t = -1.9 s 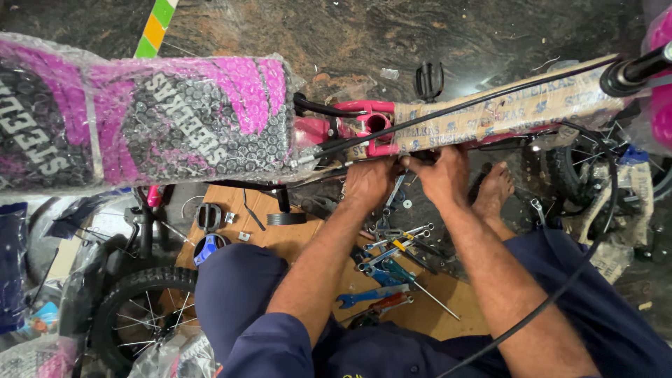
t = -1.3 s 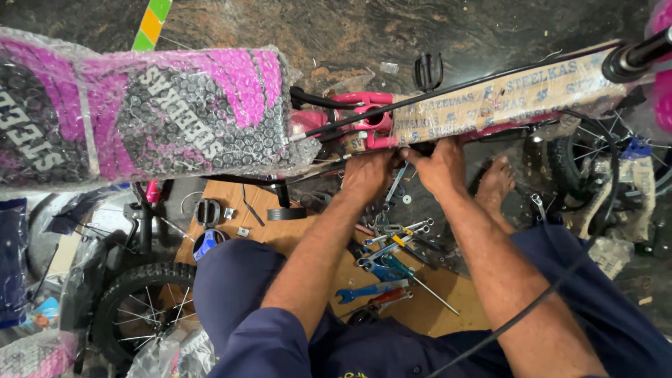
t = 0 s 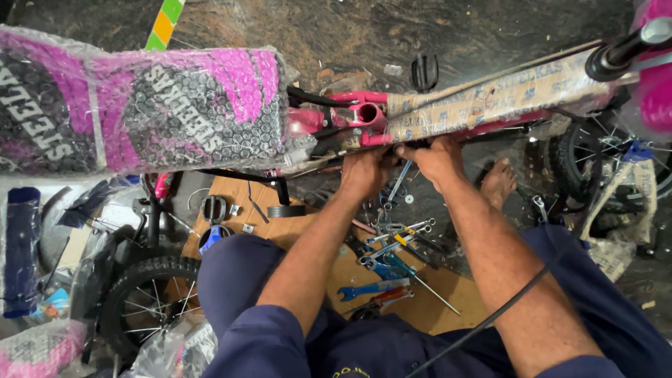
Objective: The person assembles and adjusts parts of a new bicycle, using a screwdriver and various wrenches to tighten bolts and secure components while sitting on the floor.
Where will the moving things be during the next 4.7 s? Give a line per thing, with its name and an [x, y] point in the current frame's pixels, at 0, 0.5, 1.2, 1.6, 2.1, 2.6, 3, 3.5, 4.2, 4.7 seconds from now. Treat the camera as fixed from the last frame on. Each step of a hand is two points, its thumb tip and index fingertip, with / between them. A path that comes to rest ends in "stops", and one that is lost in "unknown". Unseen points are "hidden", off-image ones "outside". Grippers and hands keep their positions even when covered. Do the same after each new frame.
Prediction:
teal-handled screwdriver: [415, 278] [415, 278] [415, 278] [425, 280] [443, 204] [377, 213] [368, 215] [358, 218] [349, 224] [344, 229]
right hand: [400, 153]/[410, 137] [403, 147]/[405, 138] [413, 197]/[427, 190] [397, 261]/[396, 249] [474, 199]/[541, 153] [448, 177]/[490, 157] [448, 178]/[460, 154] [441, 184]/[449, 166] [431, 188]/[439, 172] [423, 197]/[423, 189]

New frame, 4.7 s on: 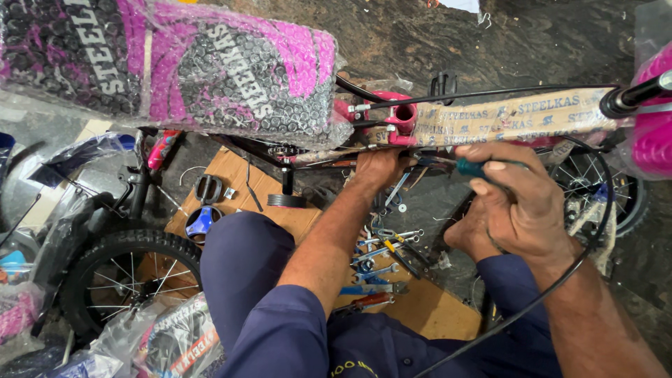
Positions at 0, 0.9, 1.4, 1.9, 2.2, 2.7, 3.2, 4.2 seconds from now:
teal-handled screwdriver: [465, 167] [499, 149] [489, 142] [516, 144] [524, 146] [499, 141] [495, 146] [492, 140]
left hand: [415, 161]/[406, 143] [411, 163]/[404, 145] [417, 164]/[411, 137] [438, 156]/[434, 131] [435, 168]/[433, 141] [430, 168]/[427, 144] [430, 164]/[426, 144] [432, 166]/[428, 157]
right hand: [473, 179]/[489, 165] [525, 157]/[561, 127] [501, 144]/[525, 114] [584, 148]/[541, 126] [547, 153]/[575, 141] [525, 157]/[532, 128] [551, 170]/[512, 135] [523, 158]/[511, 118]

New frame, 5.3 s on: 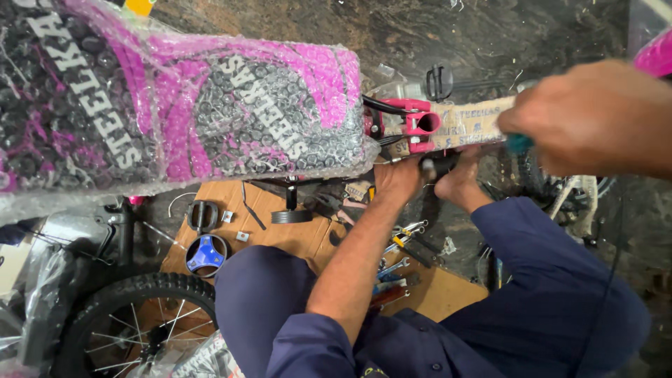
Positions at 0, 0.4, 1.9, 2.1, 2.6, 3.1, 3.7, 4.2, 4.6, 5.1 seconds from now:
teal-handled screwdriver: [512, 142] [536, 173] [509, 149] [503, 151] [503, 147] [505, 146] [510, 145] [505, 146] [497, 145] [499, 143]
left hand: [427, 171]/[421, 139] [412, 170]/[413, 166] [419, 163]/[417, 144] [424, 164]/[420, 142] [414, 167]/[419, 154] [423, 166]/[412, 160] [422, 164]/[415, 147] [425, 163]/[419, 146] [421, 161]/[418, 155] [426, 159]/[420, 147]
right hand: [555, 151]/[524, 133] [580, 201]/[567, 185] [561, 171]/[517, 132] [564, 159]/[521, 138] [560, 165]/[540, 145] [551, 155]/[522, 131] [565, 153]/[526, 135] [558, 163]/[519, 138] [540, 154]/[535, 125] [534, 163]/[530, 127]

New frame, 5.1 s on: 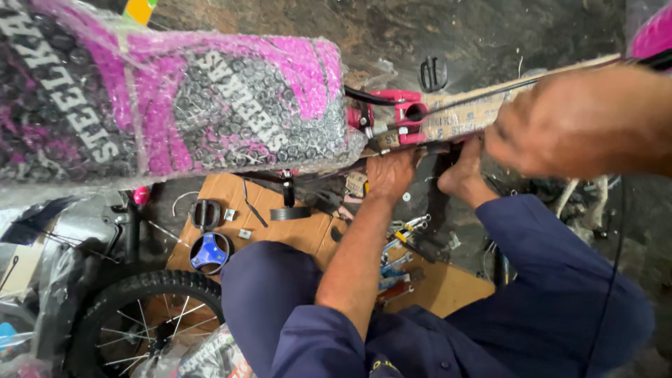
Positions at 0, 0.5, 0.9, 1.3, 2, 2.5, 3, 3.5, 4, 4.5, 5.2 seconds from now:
teal-handled screwdriver: [487, 133] [496, 130] [501, 134] [492, 119] [477, 134] [478, 136] [526, 136] [516, 229] [572, 103] [538, 107] [532, 109]
left hand: [422, 153]/[416, 141] [420, 157]/[413, 147] [420, 158]/[415, 143] [418, 156]/[415, 146] [422, 158]/[417, 146] [422, 160]/[415, 149] [415, 160]/[408, 146] [425, 157]/[417, 147] [476, 136]/[458, 102] [458, 129]/[455, 111] [457, 126]/[454, 110]
right hand: [522, 152]/[518, 116] [548, 133]/[516, 119] [537, 144]/[507, 116] [501, 131]/[498, 109] [518, 134]/[518, 117] [517, 136]/[515, 120] [554, 153]/[526, 121] [528, 248]/[520, 216] [573, 90]/[618, 20] [539, 104]/[558, 50] [533, 102]/[549, 48]

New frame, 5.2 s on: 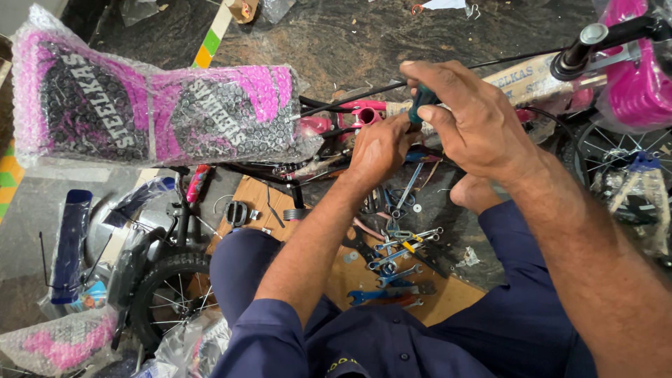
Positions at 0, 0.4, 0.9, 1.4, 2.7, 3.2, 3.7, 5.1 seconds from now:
teal-handled screwdriver: [417, 116] [415, 118] [415, 118] [413, 113] [390, 126] [391, 125] [385, 127] [388, 134]
left hand: [417, 135]/[415, 120] [418, 137]/[416, 119] [410, 134]/[414, 117] [401, 145]/[403, 135] [402, 165]/[392, 157] stops
right hand: [427, 110]/[410, 64] [426, 114]/[404, 71] [422, 114]/[408, 71] [392, 92]/[390, 100] [395, 104]/[386, 125] [388, 115]/[378, 128] [377, 92]/[373, 116] [392, 124]/[379, 137]

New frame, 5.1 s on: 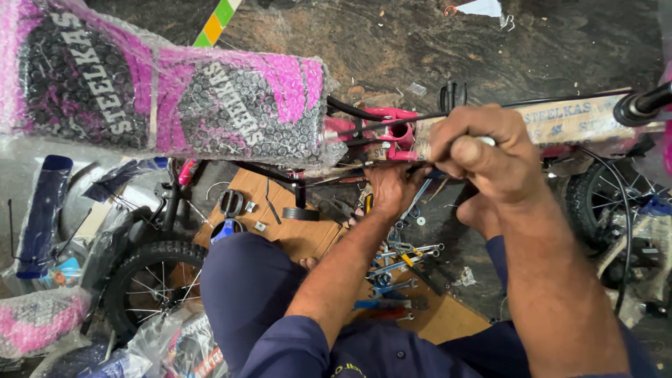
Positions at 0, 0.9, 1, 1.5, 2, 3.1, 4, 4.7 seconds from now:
teal-handled screwdriver: [454, 155] [445, 156] [447, 157] [460, 142] [447, 140] [453, 149] [470, 135] [472, 148]
right hand: [466, 147]/[438, 155] [465, 122]/[442, 124] [461, 134]/[438, 144] [458, 135]/[439, 150] [432, 135]/[420, 149] [457, 149]/[438, 163] [534, 103]/[499, 117] [480, 144]/[493, 121]

